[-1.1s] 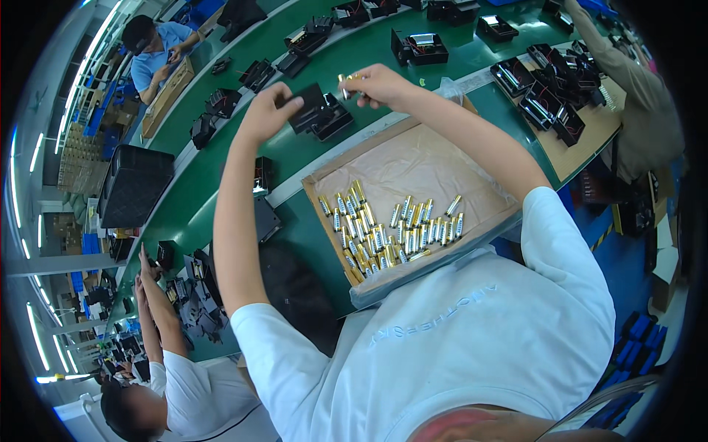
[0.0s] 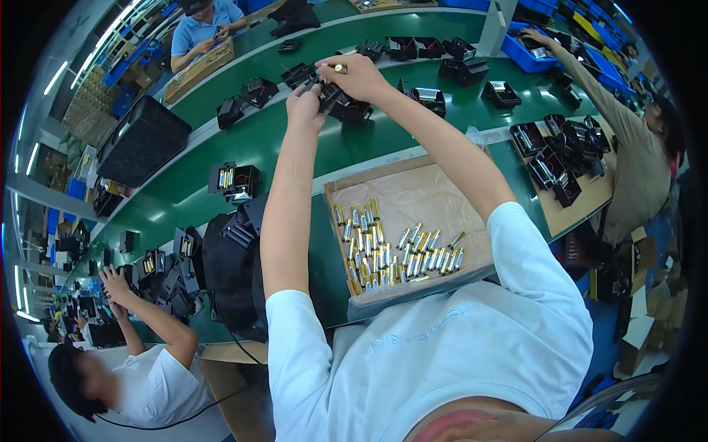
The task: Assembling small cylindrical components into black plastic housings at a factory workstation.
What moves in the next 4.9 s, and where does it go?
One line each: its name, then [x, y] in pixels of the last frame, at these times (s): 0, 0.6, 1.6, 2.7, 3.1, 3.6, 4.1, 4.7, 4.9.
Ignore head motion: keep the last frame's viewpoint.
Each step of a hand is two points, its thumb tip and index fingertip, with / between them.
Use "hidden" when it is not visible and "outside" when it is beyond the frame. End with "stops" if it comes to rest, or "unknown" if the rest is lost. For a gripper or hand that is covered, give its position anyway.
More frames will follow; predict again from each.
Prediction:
black plastic housing with battery holder: [343, 102] [294, 127] hidden [200, 194] stops
black plastic housing with battery holder: [426, 102] [426, 102] [426, 102] [343, 129] [324, 136] [306, 139] [288, 147] [275, 158] [275, 158]
black plastic housing with battery holder: [501, 95] [501, 95] [501, 95] [501, 95] [501, 95] [501, 95] [501, 95] [501, 95] [369, 117]
bunch of gold and silver batteries: [336, 69] [296, 104] hidden hidden hidden hidden hidden hidden hidden
bunch of gold and silver batteries: hidden hidden [418, 237] [344, 138] [319, 108] [305, 118] [287, 127] [253, 173] hidden
left hand: [313, 84]/[314, 84] [287, 98]/[281, 95] [323, 116]/[343, 96] [317, 102]/[326, 102] [306, 108]/[304, 108] [299, 118]/[285, 116] [288, 134]/[271, 122] [255, 137]/[244, 119] [273, 120]/[271, 97]
right hand: [325, 74]/[327, 76] [284, 82]/[286, 90] [420, 205]/[403, 196] [339, 106]/[330, 105] [324, 114]/[326, 117] [309, 108]/[319, 115] [281, 117]/[294, 123] [335, 138]/[339, 127] [370, 138]/[363, 133]

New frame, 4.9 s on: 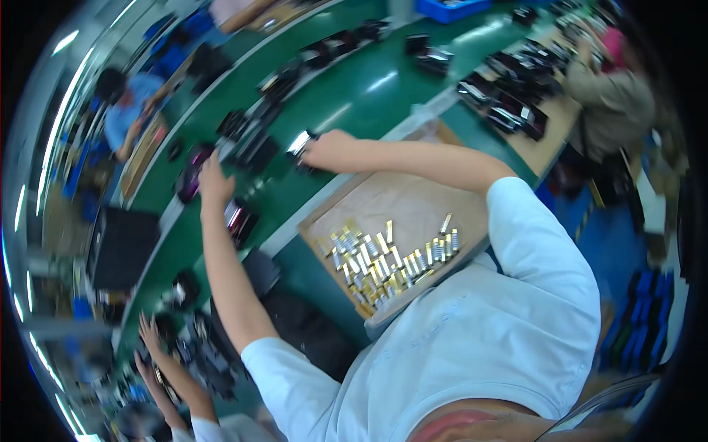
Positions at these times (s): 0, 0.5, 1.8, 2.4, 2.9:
black plastic housing with battery holder: [304, 150] [285, 162] [330, 149] [306, 154] [272, 169]
bunch of gold and silver batteries: hidden hidden [376, 235] [334, 147] [285, 131]
left hand: [226, 179]/[215, 159] [255, 168]/[254, 158] [310, 133]/[301, 130] [303, 134]/[300, 128] [269, 140]/[277, 139]
right hand: [321, 159]/[312, 156] [500, 80]/[495, 69] [379, 245]/[394, 239] [333, 159]/[349, 158] [281, 144]/[301, 142]

